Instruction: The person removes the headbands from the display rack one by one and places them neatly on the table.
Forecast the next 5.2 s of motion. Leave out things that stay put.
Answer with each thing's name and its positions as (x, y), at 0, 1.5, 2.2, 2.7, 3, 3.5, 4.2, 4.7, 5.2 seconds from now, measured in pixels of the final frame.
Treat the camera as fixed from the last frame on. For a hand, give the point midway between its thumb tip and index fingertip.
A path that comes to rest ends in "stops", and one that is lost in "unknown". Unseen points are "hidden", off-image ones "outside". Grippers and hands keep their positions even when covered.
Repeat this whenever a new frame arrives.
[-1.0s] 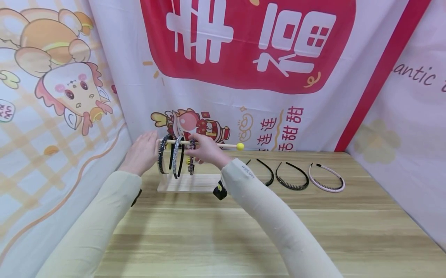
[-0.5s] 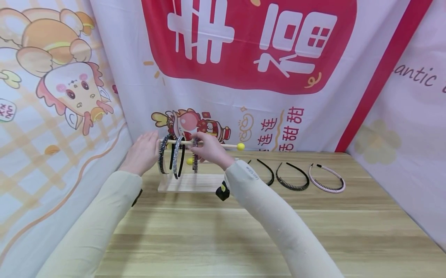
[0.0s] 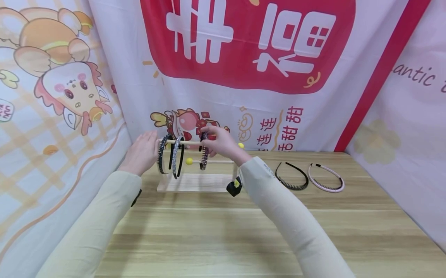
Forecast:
multicolored rhinestone toothed headband: (203, 151) (235, 141) (252, 142) (261, 149) (264, 156) (267, 172) (268, 192) (272, 200) (270, 209)
right hand: (198, 136) (235, 126) (253, 129) (263, 136) (266, 144) (270, 160) (272, 182) (278, 193) (280, 218)

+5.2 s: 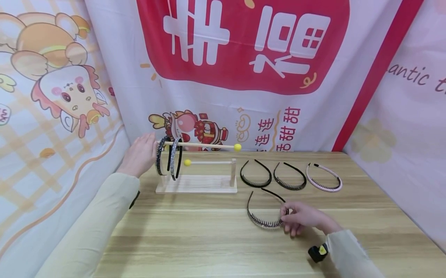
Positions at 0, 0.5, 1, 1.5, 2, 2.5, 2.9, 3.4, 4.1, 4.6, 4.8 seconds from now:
right hand: (278, 218) (274, 224) (274, 216) (265, 190) (247, 161) (226, 149) (210, 144) (191, 141) (172, 142) (168, 144) (167, 144)

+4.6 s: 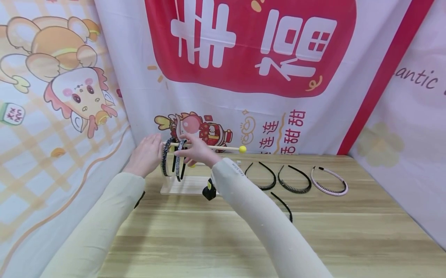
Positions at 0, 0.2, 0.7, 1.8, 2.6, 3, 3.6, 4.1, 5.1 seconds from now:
silver rhinestone toothed headband: (180, 160) (180, 160) (183, 158) (195, 145) (206, 139) (216, 138) (235, 137) (255, 135) (292, 145)
right hand: (174, 145) (173, 145) (175, 145) (195, 135) (209, 130) (219, 129) (239, 127) (261, 127) (299, 138)

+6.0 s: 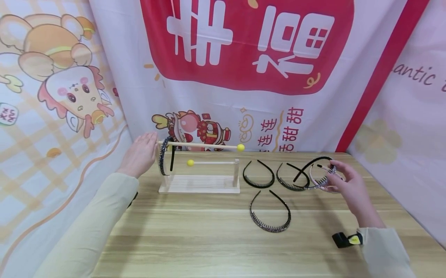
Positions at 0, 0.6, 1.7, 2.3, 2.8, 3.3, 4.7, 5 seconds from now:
silver rhinestone toothed headband: (314, 172) (316, 192) (314, 211) (316, 214) stops
right hand: (323, 168) (322, 186) (315, 221) (309, 226) (307, 200) (282, 157) (190, 124) (176, 130)

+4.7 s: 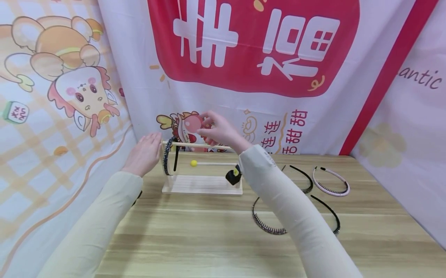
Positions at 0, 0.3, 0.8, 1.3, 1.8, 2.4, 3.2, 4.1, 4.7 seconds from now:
dark rhinestone toothed headband: (171, 156) (171, 156) (171, 156) (170, 155) (172, 156) (182, 152) (196, 142) (224, 137) (242, 137)
right hand: (194, 125) (181, 131) (172, 139) (165, 142) (164, 143) (176, 140) (195, 133) (227, 126) (247, 127)

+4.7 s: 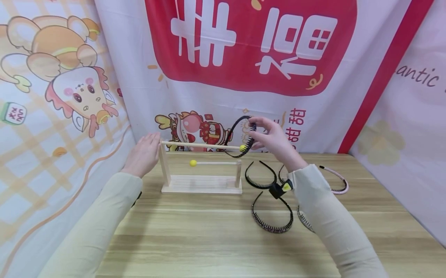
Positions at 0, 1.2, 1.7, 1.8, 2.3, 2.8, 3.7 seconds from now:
dark rhinestone toothed headband: (240, 137) (288, 146) (309, 151) (312, 152) (333, 163) (351, 181) hidden
right hand: (245, 127) (294, 136) (314, 141) (316, 143) (338, 155) (353, 170) unknown

